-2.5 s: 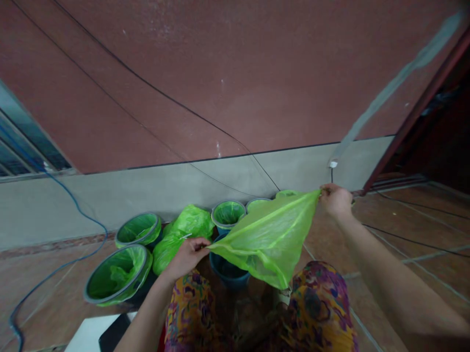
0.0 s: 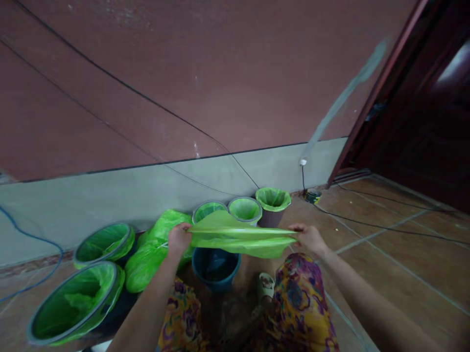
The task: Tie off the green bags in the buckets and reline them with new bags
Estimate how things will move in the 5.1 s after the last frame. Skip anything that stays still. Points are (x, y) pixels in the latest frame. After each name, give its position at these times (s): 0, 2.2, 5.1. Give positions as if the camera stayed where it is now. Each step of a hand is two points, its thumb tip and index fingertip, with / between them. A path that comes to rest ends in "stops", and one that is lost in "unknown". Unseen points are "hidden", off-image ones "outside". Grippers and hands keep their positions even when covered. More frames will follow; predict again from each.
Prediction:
green plastic bag: (241, 237) (247, 286) (239, 315)
left hand: (189, 234)/(193, 229) (185, 278)/(198, 284) unknown

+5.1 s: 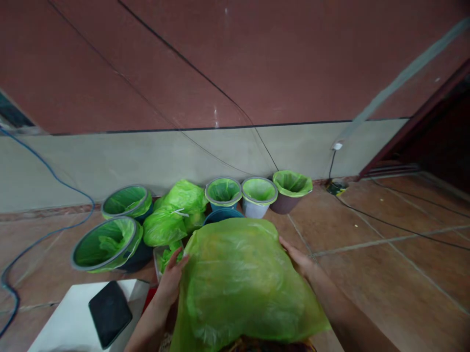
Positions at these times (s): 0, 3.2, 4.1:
green plastic bag: (242, 284) (249, 266) (301, 272)
right hand: (278, 240)/(267, 247) (308, 256)/(305, 257) (353, 275)/(345, 281)

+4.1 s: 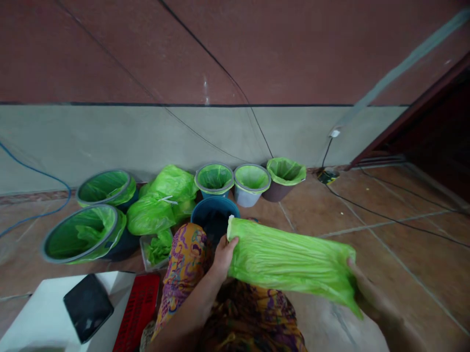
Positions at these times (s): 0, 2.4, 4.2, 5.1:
green plastic bag: (290, 262) (220, 221) (222, 221) (217, 222)
left hand: (239, 239)/(237, 234) (189, 216)/(193, 217) (202, 211)/(194, 203) (197, 208)/(197, 209)
right hand: (340, 265)/(331, 270) (248, 215)/(247, 207) (231, 204)/(234, 195) (228, 199)/(228, 203)

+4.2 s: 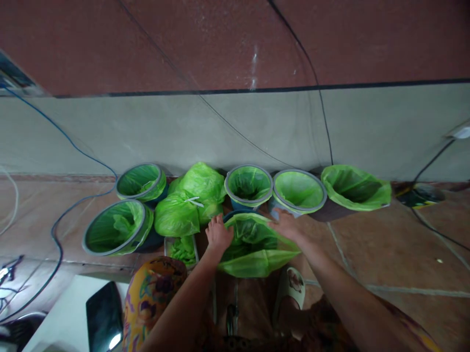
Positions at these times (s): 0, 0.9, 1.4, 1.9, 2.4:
green plastic bag: (253, 246) (245, 241) (244, 243) (247, 242) (249, 239)
left hand: (229, 230)/(221, 217) (223, 218)/(223, 220) (216, 249)/(219, 248) (220, 251)/(216, 243) (241, 267)/(245, 264)
right hand: (267, 225)/(272, 211) (261, 213)/(261, 218) (276, 235)/(271, 238) (283, 249)/(277, 246) (275, 265)/(266, 260)

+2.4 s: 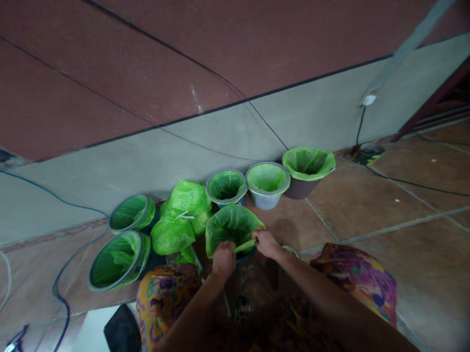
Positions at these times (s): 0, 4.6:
left hand: (231, 255)/(235, 252) (250, 236)/(248, 234)
right hand: (259, 244)/(252, 243) (255, 225)/(262, 218)

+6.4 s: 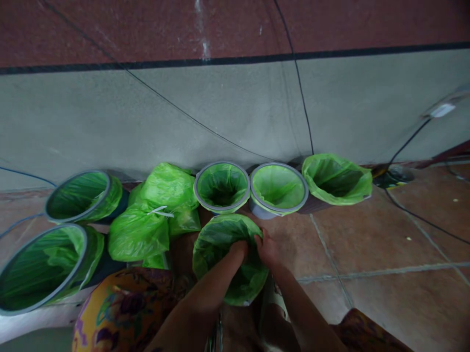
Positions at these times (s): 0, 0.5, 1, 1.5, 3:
green plastic bag: (226, 254) (235, 263) (229, 265) (226, 270) (225, 271)
right hand: (259, 234)/(261, 228) (240, 219)/(238, 217) (261, 251)/(263, 251) (246, 233)/(242, 228) (237, 232)/(237, 227)

